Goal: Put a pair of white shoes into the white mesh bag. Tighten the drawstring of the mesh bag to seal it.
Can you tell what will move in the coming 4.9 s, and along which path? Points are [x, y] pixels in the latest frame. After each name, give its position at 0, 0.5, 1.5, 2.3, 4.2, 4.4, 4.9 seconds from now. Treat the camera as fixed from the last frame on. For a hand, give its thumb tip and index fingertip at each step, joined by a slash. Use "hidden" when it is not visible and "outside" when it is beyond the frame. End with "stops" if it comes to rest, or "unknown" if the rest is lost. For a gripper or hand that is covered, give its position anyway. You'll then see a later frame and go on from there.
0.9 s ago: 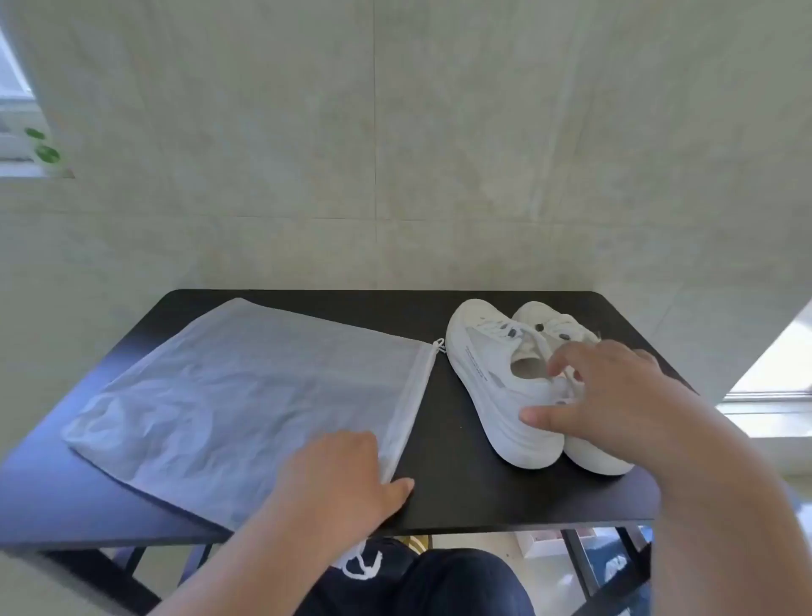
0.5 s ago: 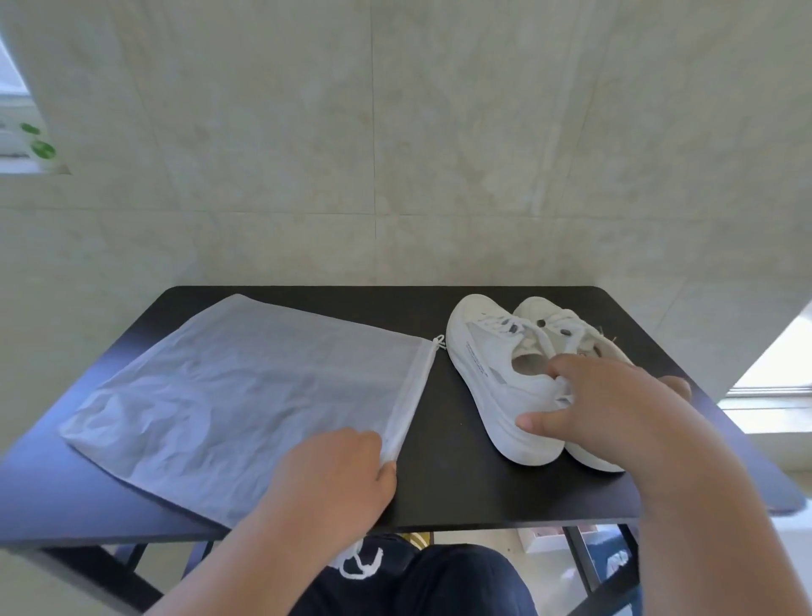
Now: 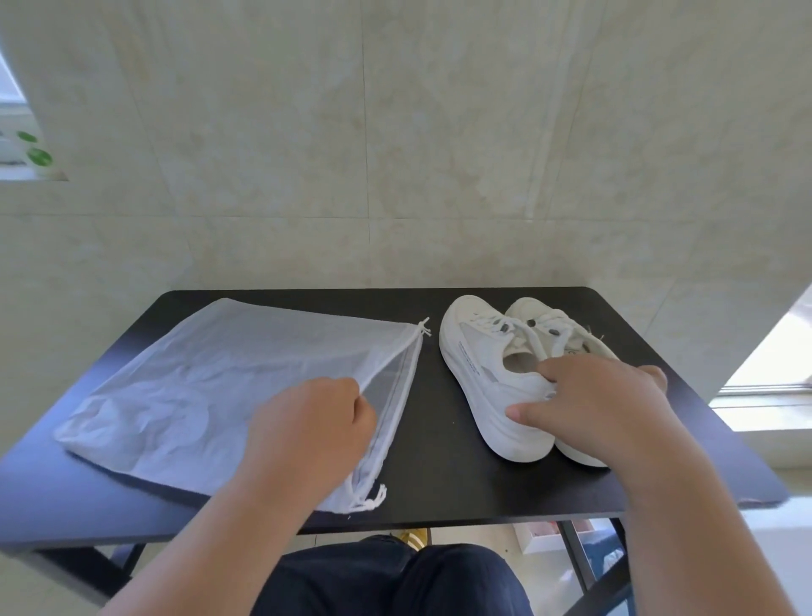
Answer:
white mesh drawstring bag: [254, 394] [246, 386] [242, 391] [310, 369] [355, 366] [365, 374] [384, 366]
pair of white sneakers: [528, 375] [523, 376] [424, 384] [370, 373] [354, 353] [369, 354] [388, 357]
left hand: [350, 390]/[331, 425] [335, 362]/[324, 392] [380, 349]/[359, 379] [404, 338]/[420, 318] [326, 412]/[313, 393] [317, 392]/[328, 383] [281, 345]/[315, 353]
right hand: [509, 396]/[532, 373] [535, 392]/[572, 403] [490, 420]/[509, 406] [426, 412]/[453, 404] [467, 352]/[467, 364] [472, 367]/[491, 380] [452, 405]/[459, 423]

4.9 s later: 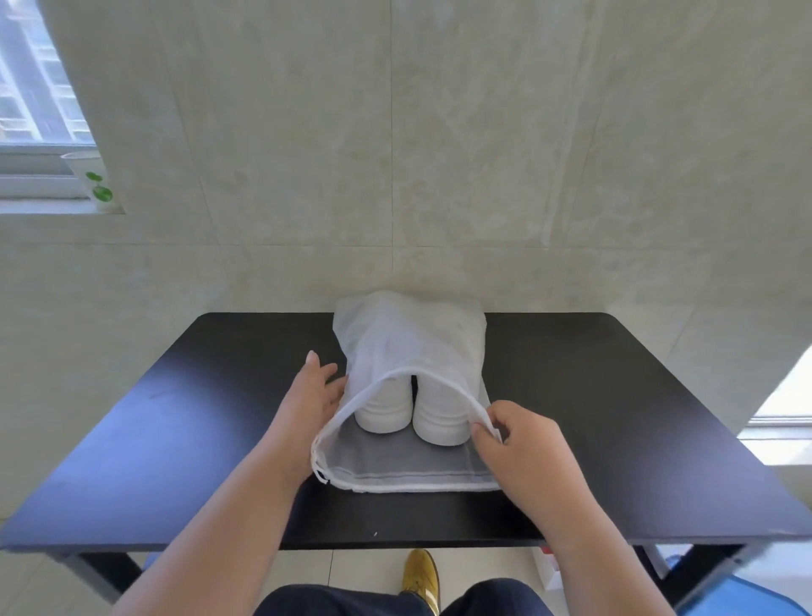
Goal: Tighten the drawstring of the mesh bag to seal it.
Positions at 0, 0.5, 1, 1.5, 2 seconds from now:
left hand: [313, 365]/[343, 374] [330, 408]/[331, 425] [315, 452]/[318, 451] [266, 410]/[272, 438] [238, 428]/[254, 434]
right hand: [475, 427]/[481, 444] [479, 453]/[480, 433] [510, 447]/[499, 437] [555, 429]/[543, 430] [592, 439]/[588, 439]

